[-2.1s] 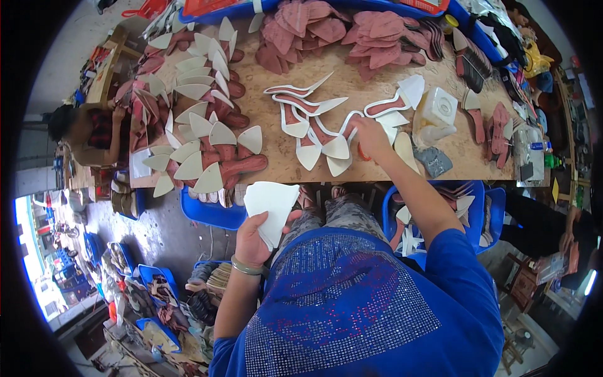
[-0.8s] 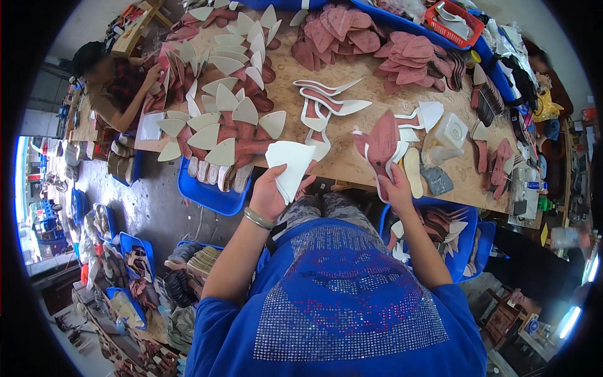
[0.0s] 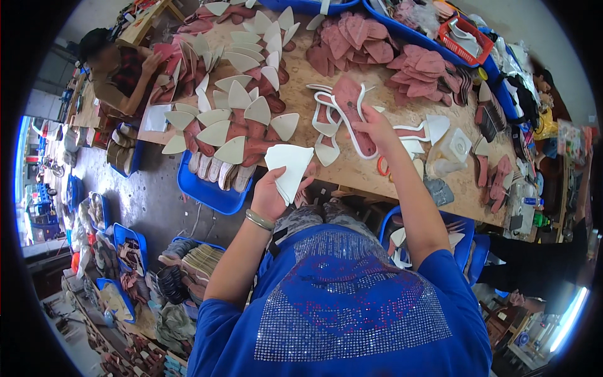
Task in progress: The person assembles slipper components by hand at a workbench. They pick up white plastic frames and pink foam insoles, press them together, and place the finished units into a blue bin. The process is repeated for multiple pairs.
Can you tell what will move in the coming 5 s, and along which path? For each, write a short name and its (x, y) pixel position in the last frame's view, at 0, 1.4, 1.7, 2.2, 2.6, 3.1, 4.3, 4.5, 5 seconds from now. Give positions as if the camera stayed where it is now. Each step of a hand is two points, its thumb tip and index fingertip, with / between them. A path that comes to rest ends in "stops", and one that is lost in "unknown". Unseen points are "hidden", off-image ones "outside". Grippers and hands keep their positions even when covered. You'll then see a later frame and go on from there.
pink insole with white rim: (355, 115) (438, 109) (443, 126) (367, 154) (354, 151) (365, 154) (373, 158) (367, 153) (399, 148)
stack of white toe covers: (289, 168) (346, 121) (358, 140) (337, 158) (326, 158) hidden (338, 146) (331, 142) (366, 115)
left hand: (282, 164)/(297, 153) (346, 126)/(358, 123) (355, 141)/(364, 138) (338, 123)/(367, 126) (330, 122)/(358, 119) unknown
right hand: (352, 124)/(349, 101) (449, 123)/(428, 108) (435, 158)/(426, 138) (352, 198)/(361, 175) (349, 193)/(355, 173) (352, 195)/(359, 177) (361, 193)/(376, 180) (353, 194)/(365, 179) (375, 177)/(365, 175)

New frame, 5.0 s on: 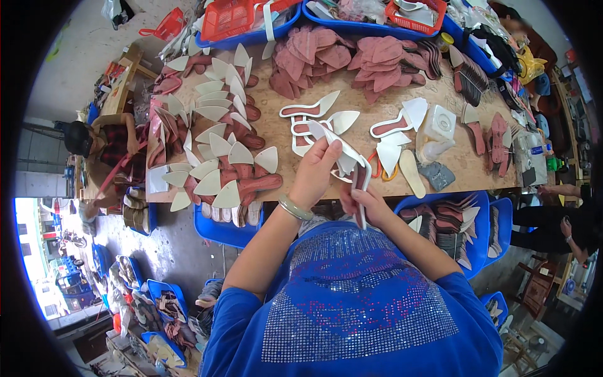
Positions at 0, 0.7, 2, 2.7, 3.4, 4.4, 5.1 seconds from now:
pink insole with white rim: (351, 165) (392, 122) hidden (344, 152) stops
pink insole with white rim: (334, 145) (334, 145) (358, 152) (301, 195) (304, 193) (300, 191) (308, 174)
stack of white toe covers: (322, 137) (254, 201) (261, 193) (266, 229) (267, 224) (267, 221) (275, 178)
left hand: (336, 141)/(347, 143) (242, 211)/(251, 193) (235, 186)/(248, 159) (245, 196)/(263, 163) (246, 190)/(267, 155) (253, 192)/(270, 155) (285, 172)/(293, 167)
right hand: (352, 190)/(344, 190) (392, 119)/(392, 116) (345, 210)/(334, 192) (308, 243)/(294, 203) (312, 237)/(297, 199) (309, 237)/(295, 202) (312, 200)/(306, 186)

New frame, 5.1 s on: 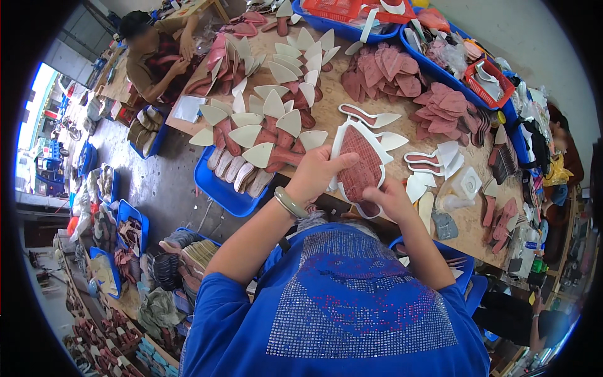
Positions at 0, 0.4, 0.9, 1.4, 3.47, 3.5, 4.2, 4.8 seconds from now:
pink insole with white rim: (360, 168) (374, 158) (386, 147) (385, 149) (397, 162) (403, 162) (413, 153) (369, 160)
left hand: (353, 154)/(356, 154) (344, 164)/(350, 160) (334, 171)/(338, 163) (342, 160)/(337, 152) (359, 169)/(361, 169) (358, 170)/(360, 170) (383, 165)/(380, 165) (372, 142)/(379, 136)
right hand: (361, 190)/(358, 176) (385, 159)/(377, 146) (394, 152)/(390, 137) (394, 156)/(390, 139) (405, 179)/(406, 157) (409, 176)/(408, 155) (427, 163)/(425, 144) (382, 175)/(384, 154)

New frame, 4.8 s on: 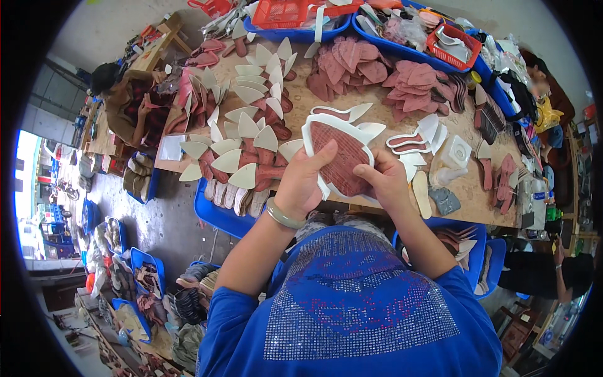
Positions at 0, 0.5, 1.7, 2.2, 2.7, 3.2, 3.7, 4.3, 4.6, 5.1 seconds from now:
pink insole with white rim: (341, 158) (338, 164) (408, 133) stops
pink insole with white rim: (340, 113) (340, 113) (340, 113) (346, 96) (361, 127) (402, 167) (374, 183) (371, 198) (371, 199) (365, 202)
stack of white toe covers: (314, 156) (313, 170) (273, 207) (270, 220) (324, 161) (341, 180) (328, 170) (348, 192) (347, 192) (338, 192)
left hand: (333, 142)/(341, 134) (318, 141)/(336, 140) (262, 193)/(275, 181) (245, 201)/(261, 189) (294, 151)/(313, 149) (319, 177)/(335, 168) (289, 183)/(319, 164) (333, 194)/(356, 173) (333, 196)/(354, 174) (328, 196)/(354, 178)
right hand: (354, 171)/(354, 149) (348, 204)/(361, 169) (353, 136)/(359, 125) (372, 92)/(371, 92) (402, 110)/(372, 91) (408, 159)/(395, 150) (359, 233)/(369, 198) (360, 240)/(363, 214) (360, 240)/(365, 218) (360, 242)/(363, 220)

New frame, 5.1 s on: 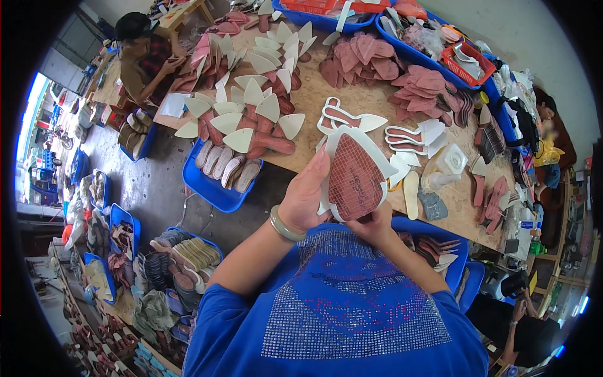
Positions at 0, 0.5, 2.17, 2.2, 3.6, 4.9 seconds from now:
pink insole with white rim: (355, 178) (373, 180) (333, 156) (331, 154) (409, 127) (409, 127)
stack of white toe covers: (328, 174) (345, 159) (306, 152) (304, 151) (429, 125) (429, 125)
left hand: (320, 150)/(349, 142) (321, 144)/(349, 135) (325, 135)/(336, 126) (324, 133)/(333, 125) (320, 159)/(325, 159) (367, 184)/(376, 166)
right hand: (343, 217)/(350, 193) (343, 216)/(357, 181) (337, 192)/(344, 168) (336, 191)/(344, 168) (389, 170)/(401, 161) (378, 181)/(373, 176)

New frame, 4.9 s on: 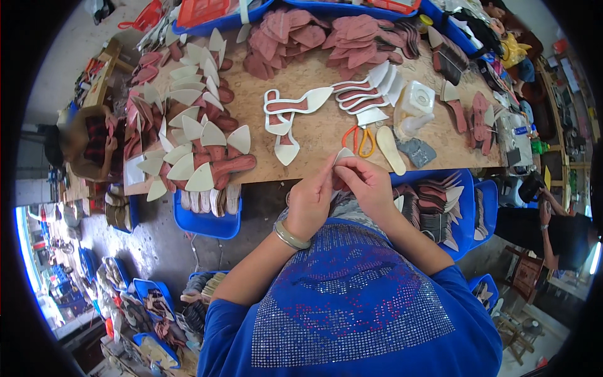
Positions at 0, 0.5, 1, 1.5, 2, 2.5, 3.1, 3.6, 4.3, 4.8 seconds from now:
white toe cover piece: (343, 158) (404, 175) (417, 193) (376, 181) (322, 188) (303, 158) (276, 173) (271, 178) (225, 178) (202, 173)
left hand: (330, 177)/(332, 155) (359, 181)/(370, 158) (379, 193)/(394, 168) (350, 182)/(356, 170) (323, 169)/(327, 170) (308, 161)/(311, 157) (264, 175)/(273, 179) (262, 181)/(268, 182) (208, 177)/(223, 164) (199, 193)/(217, 181)
right hand: (341, 171)/(334, 167) (369, 175)/(368, 171) (388, 186)/(386, 182) (360, 179)/(356, 174) (334, 175)/(334, 172) (309, 165)/(312, 167) (293, 187)/(296, 189) (282, 188)/(284, 198) (290, 192)/(300, 195) (314, 148)/(320, 150)

